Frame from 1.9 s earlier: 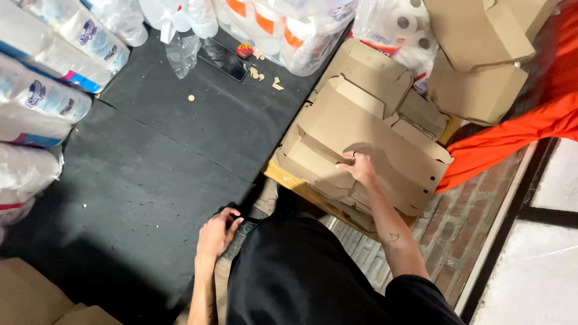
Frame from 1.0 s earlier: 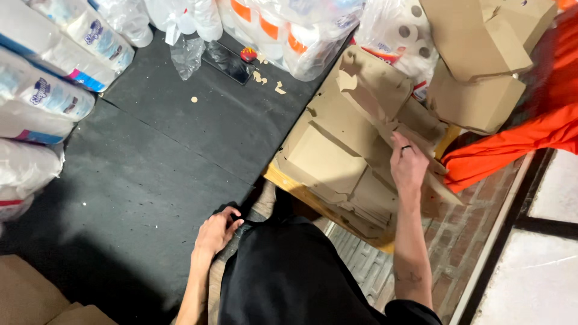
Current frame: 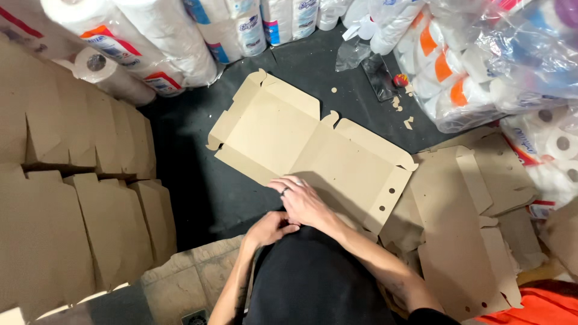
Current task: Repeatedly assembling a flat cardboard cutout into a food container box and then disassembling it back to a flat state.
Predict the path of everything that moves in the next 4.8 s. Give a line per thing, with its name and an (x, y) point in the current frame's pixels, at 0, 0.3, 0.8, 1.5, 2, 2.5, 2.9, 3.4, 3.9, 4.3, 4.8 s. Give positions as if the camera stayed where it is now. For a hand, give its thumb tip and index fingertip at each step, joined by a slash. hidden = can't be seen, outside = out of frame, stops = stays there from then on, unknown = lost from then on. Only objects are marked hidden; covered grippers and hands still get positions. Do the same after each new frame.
brown cardboard food box: (312, 149) (310, 146) (314, 132) (316, 129) (311, 123) (314, 120) (318, 118) (318, 119) (316, 120) (322, 120) (329, 136)
left hand: (299, 228)/(296, 225) (284, 196)/(288, 183) (307, 168)/(304, 167) (314, 183)/(306, 170) (239, 176)/(243, 171) (239, 172)/(243, 169) (258, 165)/(252, 163) (248, 166)/(241, 163) (248, 166)/(242, 166) (260, 167)/(256, 165) (246, 138)/(261, 127)
right hand: (282, 201)/(271, 186) (319, 200)/(319, 198) (332, 173)/(331, 163) (324, 170)/(316, 159) (286, 176)/(281, 168) (287, 162)/(288, 166) (289, 163)/(289, 167) (276, 164)/(281, 169) (271, 165)/(270, 166) (275, 167)/(272, 162) (307, 206)/(306, 208)

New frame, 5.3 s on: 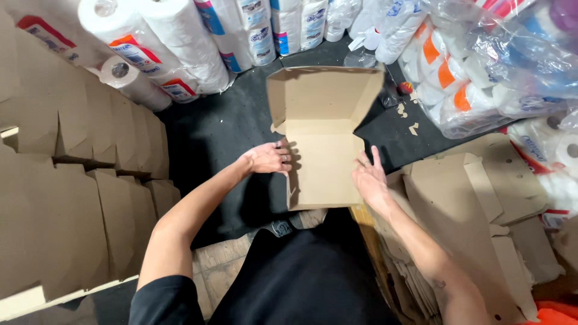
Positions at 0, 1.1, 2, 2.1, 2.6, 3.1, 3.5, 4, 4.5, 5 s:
brown cardboard food box: (323, 135) (291, 119) (293, 127) (292, 125) (288, 121) (287, 111) (296, 110) stops
left hand: (290, 173)/(285, 166) (324, 172)/(325, 161) (278, 167)/(281, 168) (278, 167)/(281, 167) (260, 180)/(265, 167) (291, 194)/(292, 192) (254, 182)/(254, 178) (251, 179)/(254, 178) (261, 180)/(264, 177) (254, 186)/(259, 183)
right hand: (356, 176)/(354, 174) (346, 173)/(346, 167) (300, 167)/(304, 169) (299, 165)/(302, 168) (292, 161)/(294, 161) (299, 201)/(302, 191) (321, 187)/(324, 174) (315, 189)/(312, 169) (315, 189)/(311, 169) (319, 120)/(331, 106)

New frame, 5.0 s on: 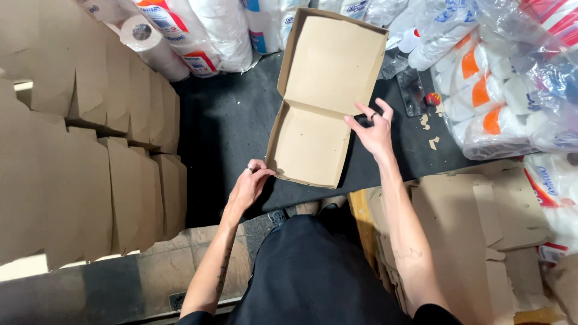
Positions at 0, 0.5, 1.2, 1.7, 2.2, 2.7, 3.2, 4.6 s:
brown cardboard food box: (322, 104) (309, 144) (305, 146) (86, 112) outside stops
brown cardboard food box: (465, 248) (465, 248) (465, 248) (465, 248) (465, 248) (465, 248) (496, 261) (314, 109)
left hand: (267, 177)/(273, 175) (247, 160)/(259, 163) (254, 191)/(244, 166) (204, 230)/(215, 217) (145, 260)/(118, 272) (299, 186)/(298, 186) (342, 207)/(338, 204) (321, 201)/(321, 186)
right hand: (346, 120)/(360, 107) (360, 160)/(355, 158) (317, 186)/(327, 163) (136, 188)/(128, 141) (197, 232)/(188, 220) (355, 213)/(360, 209) (434, 248)/(441, 246) (281, 170)/(276, 167)

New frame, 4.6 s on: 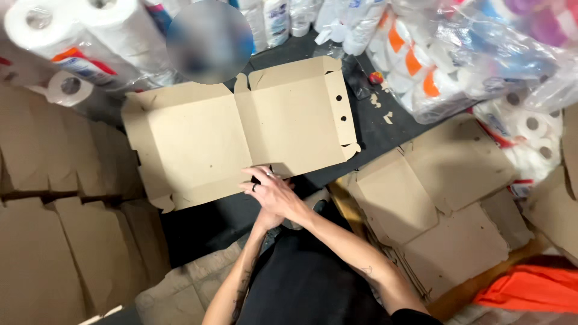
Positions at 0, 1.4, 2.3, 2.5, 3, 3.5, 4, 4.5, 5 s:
brown cardboard food box: (246, 131) (224, 149) (178, 145) (176, 142) (216, 140) (280, 132) (288, 105) (302, 104) (299, 115)
left hand: (297, 207)/(294, 192) (269, 172)/(260, 170) (214, 189)/(214, 185) (222, 184)/(219, 183) (194, 175)/(195, 161) (268, 174)/(267, 161) (302, 166)/(291, 165) (304, 160)/(293, 162) (257, 176)/(258, 164)
right hand: (248, 189)/(243, 188) (273, 158)/(270, 159) (259, 166)/(250, 168) (257, 166)/(253, 170) (293, 186)/(292, 187) (345, 160)/(333, 158) (336, 191)/(339, 185) (340, 173)/(339, 167) (362, 157)/(359, 152)

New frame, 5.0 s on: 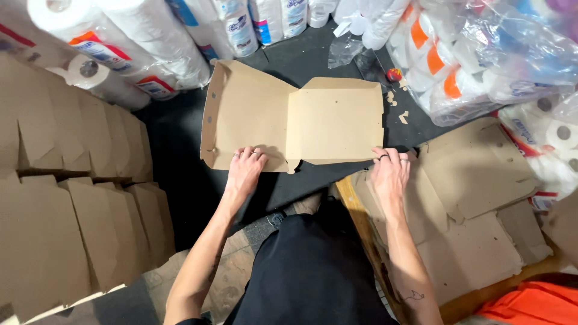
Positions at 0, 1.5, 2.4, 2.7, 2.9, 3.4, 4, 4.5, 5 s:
brown cardboard food box: (291, 122) (279, 105) (278, 103) (279, 102) (278, 102) (280, 101) (280, 101) (280, 108) (281, 143)
left hand: (263, 171)/(265, 160) (280, 195)/(284, 190) (250, 177)/(261, 167) (219, 185)/(228, 175) (228, 175)/(228, 172) (246, 170)/(242, 172) (239, 171)/(241, 169) (239, 172)/(241, 170) (237, 168)/(244, 171)
right hand: (370, 160)/(368, 155) (287, 194)/(292, 188) (295, 181)/(295, 174) (299, 179)/(302, 179) (300, 179)/(302, 179) (301, 179)/(298, 171) (303, 133)/(311, 115) (323, 120)/(324, 109) (316, 160)/(325, 153)

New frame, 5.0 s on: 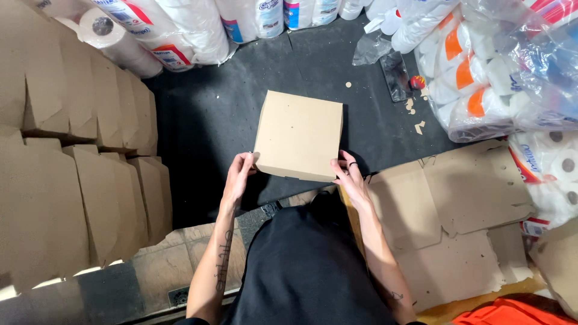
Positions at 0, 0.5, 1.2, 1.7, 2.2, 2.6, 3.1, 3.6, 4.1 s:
brown cardboard food box: (300, 135) (300, 137) (237, 137) outside hidden hidden hidden hidden hidden
left hand: (252, 155)/(256, 159) (271, 166)/(258, 159) (226, 175)/(236, 170) (248, 193)/(244, 189) (259, 187)/(257, 180) (296, 197)/(282, 184) (287, 169)/(277, 164) (275, 136)/(257, 105) (207, 116)/(230, 99)
right hand: (333, 158)/(341, 152) (325, 163)/(333, 158) (278, 178)/(281, 137) (10, 235)/outside (205, 205)/(194, 191) (396, 198)/(401, 197) (339, 148)/(340, 144) (279, 127)/(279, 96) (310, 93)/(289, 82)

